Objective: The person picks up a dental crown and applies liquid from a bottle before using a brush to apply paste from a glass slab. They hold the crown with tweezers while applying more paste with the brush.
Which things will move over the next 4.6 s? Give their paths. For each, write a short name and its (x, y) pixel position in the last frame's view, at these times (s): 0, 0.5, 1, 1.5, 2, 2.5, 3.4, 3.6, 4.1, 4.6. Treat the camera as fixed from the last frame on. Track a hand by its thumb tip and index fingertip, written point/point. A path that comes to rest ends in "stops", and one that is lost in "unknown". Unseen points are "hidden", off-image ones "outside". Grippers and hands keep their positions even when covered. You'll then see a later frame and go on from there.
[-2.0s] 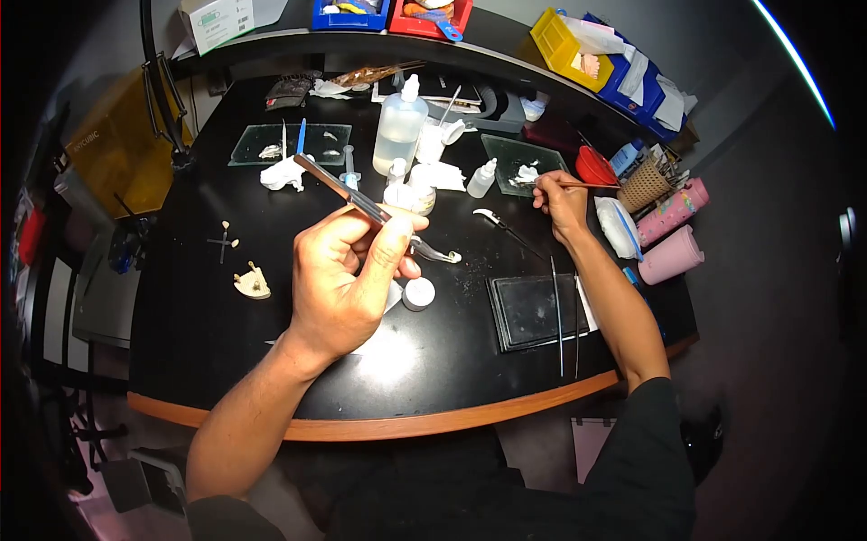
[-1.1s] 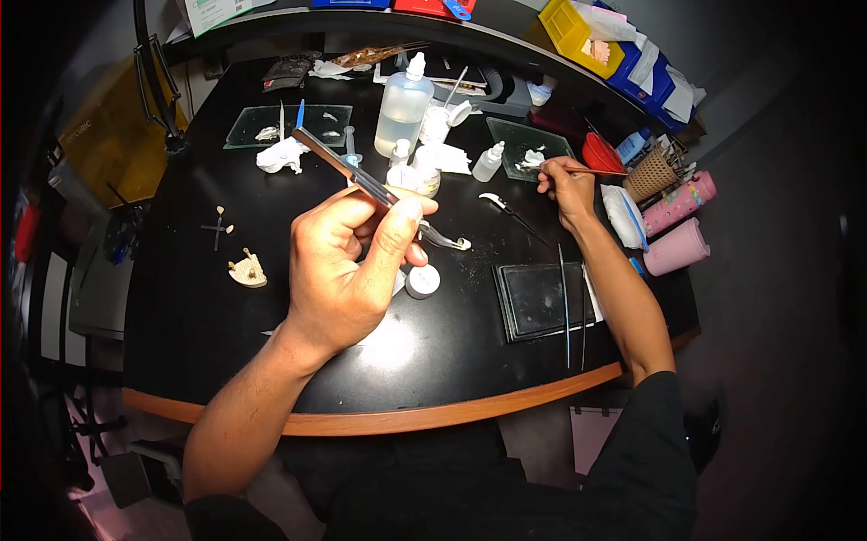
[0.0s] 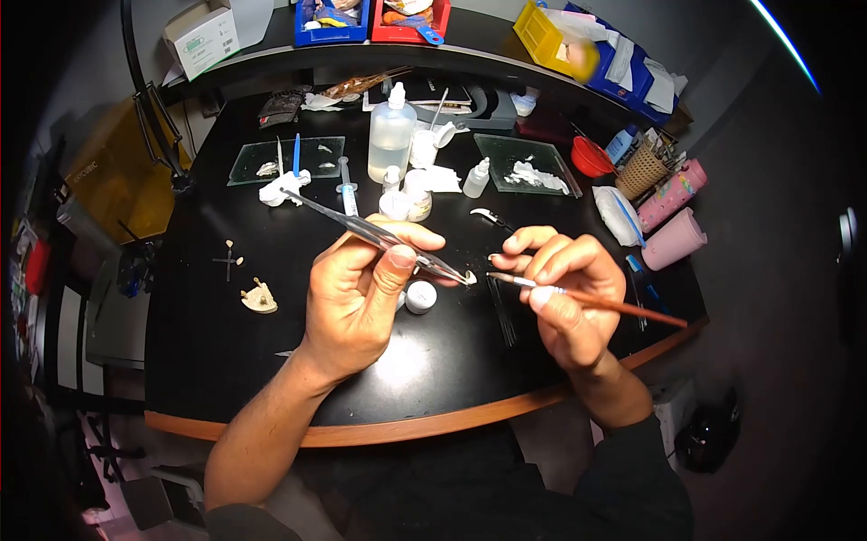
metal tweezers: (378, 237) (367, 249) (379, 257) (379, 241) (384, 250) (389, 242) stops
fine brush with red-brown handle: (583, 298) (550, 344) (545, 356) (540, 359) (538, 356) (533, 351) stops
left hand: (411, 255)/(431, 242) (416, 265)/(435, 250) (422, 270)/(437, 259) (410, 255)/(430, 250) (425, 270)/(436, 262) stops
right hand: (537, 291)/(544, 276) (510, 321)/(520, 307) (502, 324)/(517, 312) (500, 327)/(516, 320) (494, 323)/(510, 317) stops

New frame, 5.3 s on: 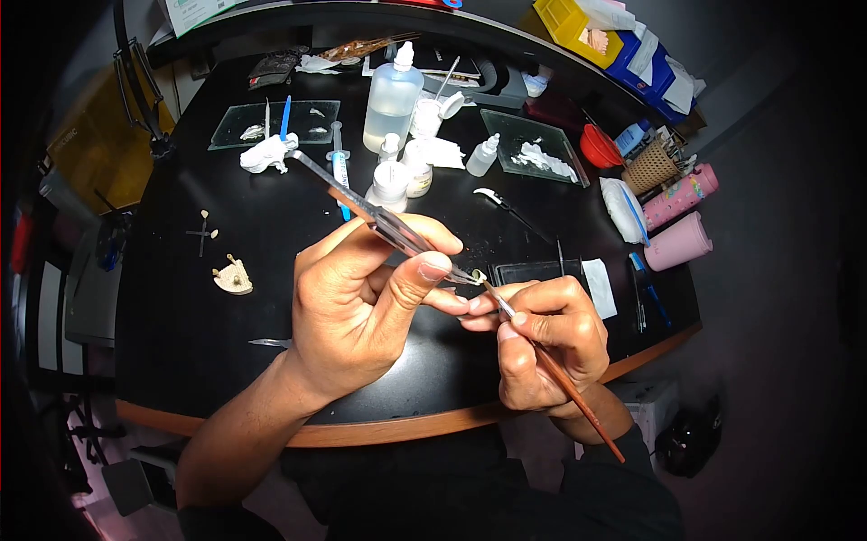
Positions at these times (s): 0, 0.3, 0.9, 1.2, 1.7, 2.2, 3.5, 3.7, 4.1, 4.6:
metal tweezers: (389, 225) (389, 225) (384, 227) (384, 227) (382, 224) (373, 209) (376, 209) (377, 208) (369, 200) (350, 209)
small dental crown: (478, 276) (480, 276) (482, 277) (483, 277) (482, 275) (469, 260) (460, 257) (460, 256) (456, 253) (481, 259)
fine brush with red-brown handle: (550, 364) (551, 365) (553, 366) (553, 365) (581, 349) (585, 165) (575, 163) (575, 163) (586, 165) (624, 334)
left hand: (433, 259)/(447, 249) (436, 260)/(448, 249) (430, 260)/(441, 243) (432, 263)/(441, 244) (430, 254)/(443, 240) (425, 240)/(435, 231) (429, 241)/(434, 236) (429, 242)/(433, 237) (415, 229)/(425, 228) (393, 228)/(424, 216)
right hand: (508, 318)/(518, 325) (508, 321)/(519, 324) (507, 321)/(518, 321) (507, 318)/(519, 322) (553, 301)/(564, 298) (551, 160)/(552, 161) (536, 159)/(537, 163) (537, 158)/(538, 163) (551, 153)/(551, 156) (579, 303)/(589, 286)

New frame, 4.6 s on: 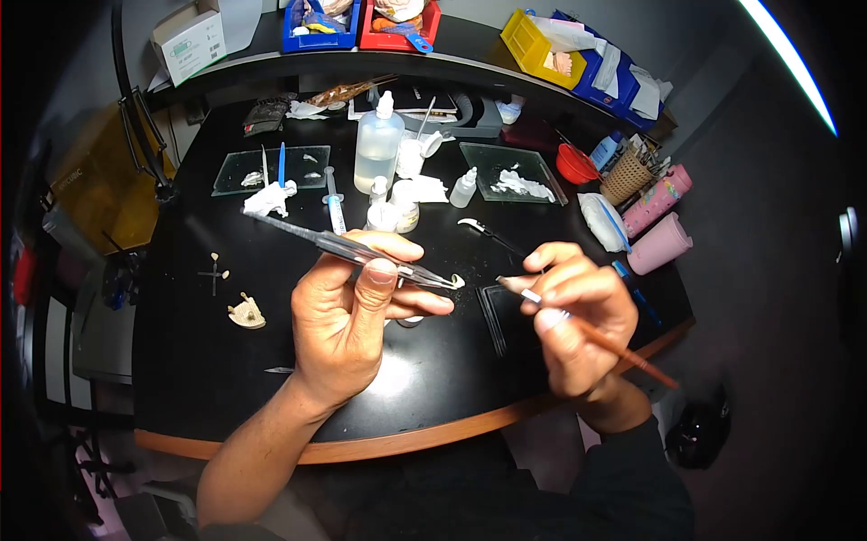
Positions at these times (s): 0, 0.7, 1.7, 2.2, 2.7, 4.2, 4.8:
metal tweezers: (352, 250) (361, 277) (368, 268) (367, 268) hidden (366, 269) (365, 269)
fine brush with red-brown handle: (587, 330) (538, 367) (535, 364) stops
left hand: (386, 263)/(411, 252) (402, 291)/(420, 265) stops
right hand: (544, 309)/(551, 294) (501, 335)/(514, 331) (493, 331)/(507, 327) (490, 332)/(505, 330) stops

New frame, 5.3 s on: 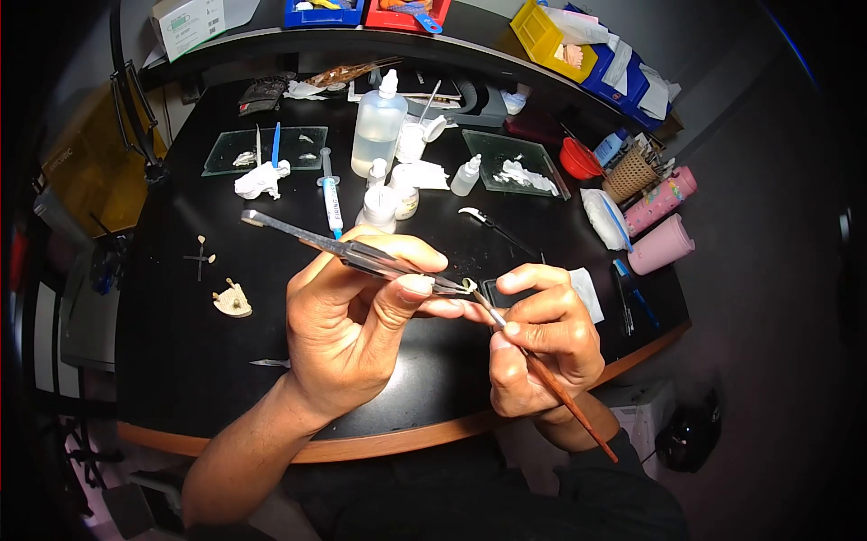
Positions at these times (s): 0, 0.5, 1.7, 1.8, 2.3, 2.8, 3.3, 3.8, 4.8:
metal tweezers: (363, 256) (359, 224) (422, 245) (422, 243) (417, 240) (417, 242) (410, 247) (328, 255) (326, 240)
small dental crown: (469, 285) (467, 294) (448, 359) (444, 354) (446, 359) (446, 361) (457, 336) (481, 299) (472, 298)
fine brush with red-brown handle: (540, 371) (561, 341) (420, 195) (441, 173) (529, 154) (503, 157) (499, 146) (573, 146) (572, 147)
left hand: (414, 281)/(427, 259) (394, 246)/(419, 247) (436, 267)/(444, 300) (437, 268)/(444, 300) (433, 268)/(445, 301) (431, 266)/(443, 301) (434, 268)/(441, 282) (373, 288)/(410, 256) (363, 270)/(397, 246)
right hand: (498, 330)/(513, 330) (521, 297)/(536, 288) (473, 239)/(481, 218) (474, 242)/(483, 220) (522, 215)/(515, 208) (506, 227)/(512, 211) (513, 219)/(517, 201) (558, 199)/(528, 194) (556, 201)/(527, 198)

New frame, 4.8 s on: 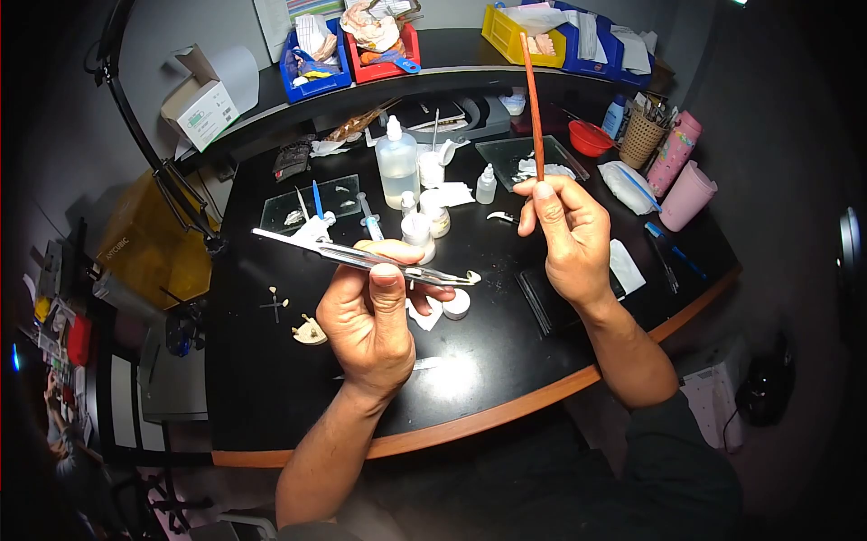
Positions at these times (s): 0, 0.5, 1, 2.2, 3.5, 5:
metal tweezers: (363, 260) (361, 251) (365, 240) (360, 246) (385, 279) (428, 252)
small dental crown: (473, 277) (468, 276) (439, 250) (444, 264) (483, 303) (451, 348)
fine brush with red-brown handle: (538, 139) (538, 140) (541, 140) (542, 143) (535, 151) (550, 299)
left hand: (388, 272)/(415, 255) (374, 256)/(407, 250) (332, 232)/(380, 243) (335, 240)/(384, 242) (432, 285)/(439, 281) (431, 266)/(451, 300)
right hand: (538, 187)/(517, 192) (540, 190)/(518, 195) (541, 191)/(518, 199) (540, 196)/(520, 204) (535, 203)/(516, 212) (516, 326)/(505, 320)

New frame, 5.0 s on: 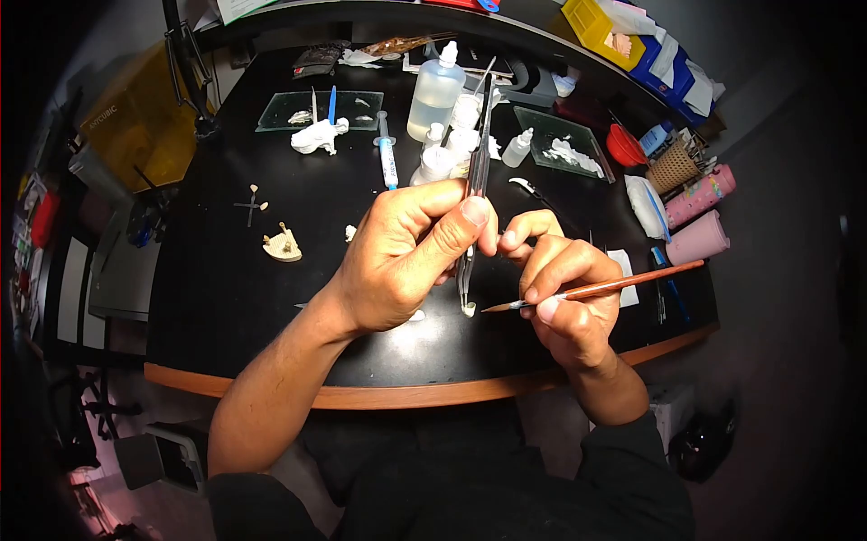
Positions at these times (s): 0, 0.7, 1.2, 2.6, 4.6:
metal tweezers: (477, 187) (462, 185) (423, 180) (406, 170) (409, 171)
small dental crown: (469, 310) (472, 305) (460, 256) (513, 233) (512, 239)
fine brush with red-brown handle: (593, 288) (593, 287) (592, 270) (585, 320) (580, 325)
left hand: (482, 204)/(480, 253) (466, 182)/(476, 235) (427, 156)/(443, 194) (450, 183)/(461, 185) (448, 180)/(463, 190)
right hand: (547, 306)/(536, 296) (557, 291)/(546, 281) (550, 252)/(548, 236) (544, 286)/(568, 286) (535, 285)/(559, 289)

